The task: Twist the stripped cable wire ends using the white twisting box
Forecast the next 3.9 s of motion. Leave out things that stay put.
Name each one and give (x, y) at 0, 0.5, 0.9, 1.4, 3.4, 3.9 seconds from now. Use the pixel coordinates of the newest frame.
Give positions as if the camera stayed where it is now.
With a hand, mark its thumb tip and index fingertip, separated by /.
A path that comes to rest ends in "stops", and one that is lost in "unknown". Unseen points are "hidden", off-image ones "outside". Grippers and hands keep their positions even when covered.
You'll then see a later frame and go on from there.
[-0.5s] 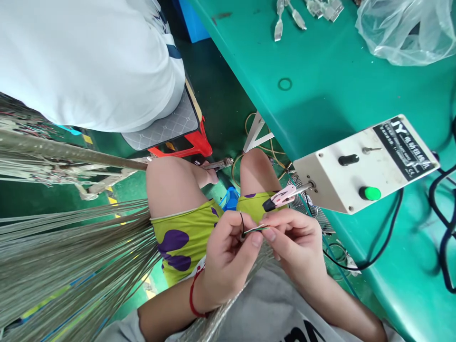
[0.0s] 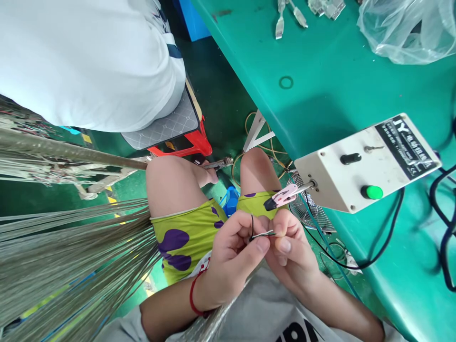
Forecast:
silver cable with stripped wire ends: (256, 236) (242, 225) (242, 217) (245, 212) (240, 216) (244, 214)
left hand: (269, 236)/(262, 244) (251, 221)/(246, 228) (253, 210)/(248, 221) (254, 205)/(248, 218) (242, 215)/(242, 222) (248, 211)/(246, 218)
right hand: (277, 238)/(280, 238) (288, 209)/(278, 225) (308, 190)/(280, 207) (298, 194)/(270, 182) (316, 236)/(302, 221) (293, 194)/(271, 186)

